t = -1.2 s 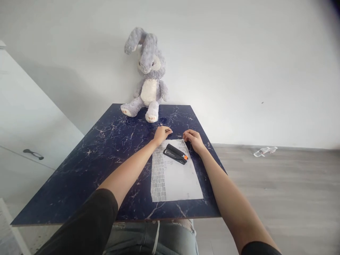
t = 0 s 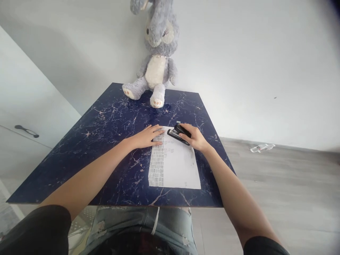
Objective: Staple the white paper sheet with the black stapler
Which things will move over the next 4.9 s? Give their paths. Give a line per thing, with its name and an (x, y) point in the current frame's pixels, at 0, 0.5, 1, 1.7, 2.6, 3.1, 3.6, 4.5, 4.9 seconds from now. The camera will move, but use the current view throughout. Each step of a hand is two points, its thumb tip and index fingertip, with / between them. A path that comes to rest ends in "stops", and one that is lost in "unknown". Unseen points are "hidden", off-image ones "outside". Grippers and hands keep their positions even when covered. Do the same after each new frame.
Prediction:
black stapler: (180, 133) (172, 132) (159, 137) (162, 139) (160, 138) (160, 138) (158, 138) (162, 138) (164, 134)
white paper sheet: (173, 157) (159, 150) (155, 153) stops
small silver staple strip: (178, 122) (178, 122) (178, 122) (178, 122) (177, 121) (176, 120) (160, 120) (125, 119) (124, 121)
left hand: (162, 143)/(166, 131) (148, 148)/(155, 133) (148, 149)/(153, 134) (148, 147)/(153, 136) (147, 144)/(152, 134) (144, 132)/(148, 130) (147, 134)/(150, 126) (125, 120)/(126, 121) (123, 120)/(126, 119)
right hand: (180, 133)/(177, 126) (173, 132)/(171, 122) (157, 139)/(155, 130) (173, 139)/(161, 133) (177, 127)/(174, 123) (178, 125)/(174, 122) (159, 142)/(151, 133) (163, 142)/(163, 138) (166, 136)/(165, 131)

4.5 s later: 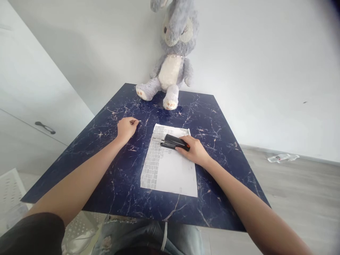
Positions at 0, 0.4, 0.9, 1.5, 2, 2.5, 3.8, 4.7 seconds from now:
black stapler: (175, 143) (178, 138) (178, 136) (171, 139) (173, 138) (174, 143) stops
small silver staple strip: (139, 121) (139, 123) (139, 123) (139, 123) (139, 123) (139, 123) (194, 127) (212, 129)
left hand: (138, 121)/(139, 123) (136, 121)/(138, 120) (159, 129)/(160, 128) (160, 132)/(163, 131) (161, 131)/(163, 132) (153, 129)/(155, 124) (146, 126)/(148, 125) (141, 121)/(145, 120)
right hand: (178, 148)/(178, 143) (181, 142)/(180, 136) (186, 143)/(181, 133) (181, 150)/(170, 145) (181, 150)/(171, 144) (176, 146)/(178, 141) (198, 131)/(196, 131) (223, 126)/(222, 127)

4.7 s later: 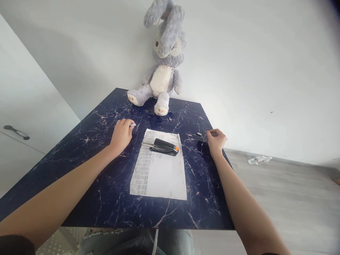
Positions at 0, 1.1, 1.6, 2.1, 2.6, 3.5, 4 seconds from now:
small silver staple strip: (133, 125) (151, 141) hidden hidden hidden hidden hidden
left hand: (132, 126)/(136, 125) (150, 144)/(152, 141) (150, 147)/(153, 140) (150, 147)/(151, 145) (146, 148)/(148, 145) (145, 144)/(147, 145) (152, 143)/(151, 143)
right hand: (208, 132)/(208, 133) (205, 133)/(205, 133) (204, 134)/(204, 134) (204, 134)/(203, 134) (204, 134)/(204, 134) (173, 155)/(170, 146) (172, 154)/(169, 146)

